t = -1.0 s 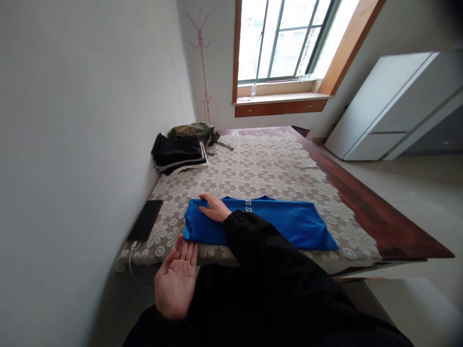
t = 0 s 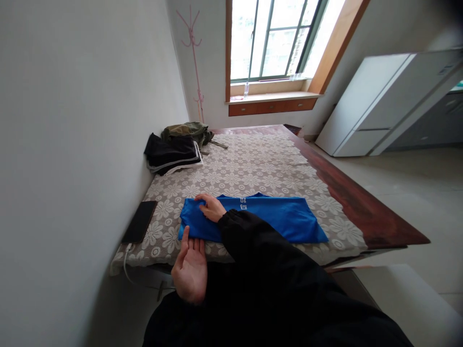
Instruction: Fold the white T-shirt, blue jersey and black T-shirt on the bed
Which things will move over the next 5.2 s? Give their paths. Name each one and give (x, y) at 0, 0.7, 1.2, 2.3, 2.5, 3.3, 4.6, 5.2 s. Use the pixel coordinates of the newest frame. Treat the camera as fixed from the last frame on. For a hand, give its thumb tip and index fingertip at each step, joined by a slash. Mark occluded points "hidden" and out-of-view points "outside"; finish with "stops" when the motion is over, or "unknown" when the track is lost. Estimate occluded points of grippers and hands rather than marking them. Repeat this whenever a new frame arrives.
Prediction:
blue jersey: (253, 213) (252, 212) (250, 213) (204, 222) (221, 227) (236, 227) stops
left hand: (187, 242)/(186, 225) (191, 239)/(186, 223) (192, 238)/(186, 222) (149, 205)/(161, 198) unknown
right hand: (202, 208)/(193, 202) (200, 207)/(197, 203) (179, 213)/(188, 207) (199, 201)/(191, 212) (223, 189)/(205, 199) (254, 225)/(261, 193) (262, 222)/(256, 204) (270, 221)/(264, 202)

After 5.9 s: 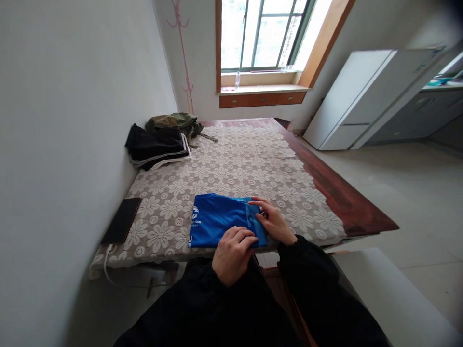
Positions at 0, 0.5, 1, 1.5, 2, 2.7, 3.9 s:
left hand: (252, 251)/(260, 242) (255, 245)/(258, 243) (257, 246)/(262, 244) (257, 247)/(262, 243) (253, 248)/(262, 233) (260, 254)/(260, 240) (209, 219)/(206, 202)
right hand: (258, 215)/(248, 204) (258, 214)/(251, 205) (259, 213)/(251, 209) (257, 213)/(253, 208) (259, 213)/(253, 208) (260, 215)/(248, 204) (227, 219)/(228, 201)

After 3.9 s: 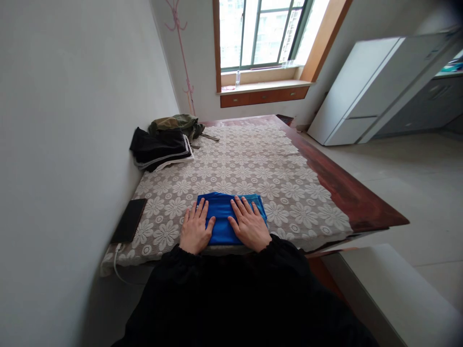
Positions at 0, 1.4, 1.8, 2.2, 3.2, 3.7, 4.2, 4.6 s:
left hand: (212, 218)/(208, 201) (198, 225)/(194, 206) (224, 220)/(221, 204) (219, 220)/(220, 203) (202, 221)/(200, 204) (202, 220)/(199, 205) (198, 227)/(194, 218) (195, 238)/(193, 229)

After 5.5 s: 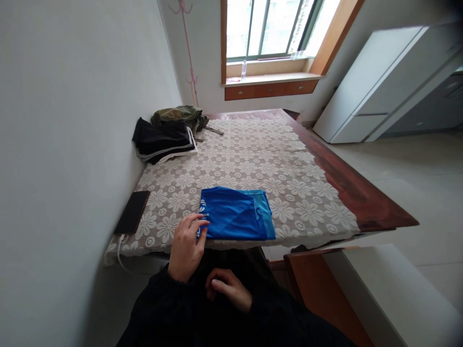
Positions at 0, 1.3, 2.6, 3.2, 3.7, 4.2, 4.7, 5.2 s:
blue jersey: (236, 214) (236, 214) (236, 213) (236, 213) (236, 213) (238, 214) (235, 231) (235, 243)
left hand: (204, 228)/(209, 224) (197, 237)/(199, 234) (201, 234)/(203, 233) (199, 232)/(202, 230) (200, 233)/(202, 232) (206, 239)/(208, 239) (198, 259)/(198, 270) (200, 257)/(192, 250)
right hand: (211, 283)/(207, 290) (210, 280)/(209, 287) (227, 263)/(218, 242) (233, 261)/(243, 226) (257, 241)/(259, 218) (274, 224)/(277, 207) (270, 241)/(273, 214) (264, 253)/(256, 245)

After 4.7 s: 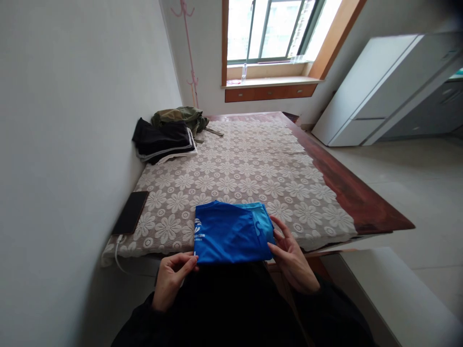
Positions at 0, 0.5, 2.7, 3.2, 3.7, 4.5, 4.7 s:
blue jersey: (233, 232) (234, 244) (296, 155) (289, 155) (291, 154) (295, 153) (295, 153)
black T-shirt: (161, 137) (161, 137) (161, 137) (161, 137) (160, 137) (227, 177) (225, 178)
left hand: (196, 260)/(196, 271) (199, 258)/(191, 251) (280, 167)/(270, 147) unknown
right hand: (268, 242)/(272, 216) (262, 254)/(255, 246) (315, 159)/(304, 149) (282, 150)/(282, 143) unknown

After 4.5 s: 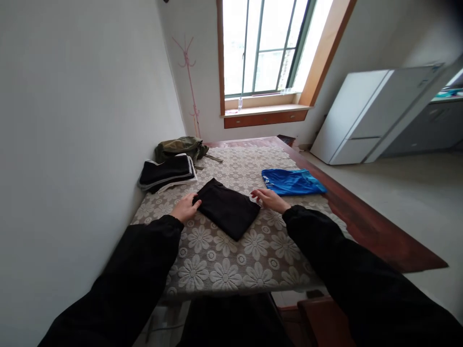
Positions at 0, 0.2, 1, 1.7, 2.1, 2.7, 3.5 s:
black T-shirt: (227, 208) (225, 209) (197, 208) (229, 220) (228, 221) (227, 212) (230, 239)
left hand: (203, 203)/(202, 198) (205, 202)/(200, 199) (174, 217)/(169, 211) (168, 224)/(162, 216) (171, 211)/(162, 200) (176, 199)/(174, 195) (171, 212)/(169, 208)
right hand: (254, 194)/(250, 197) (244, 210)/(244, 200) (174, 223)/(180, 209) (289, 206)/(281, 199) (278, 207)/(280, 188) (269, 200)/(266, 194) (282, 205)/(281, 202)

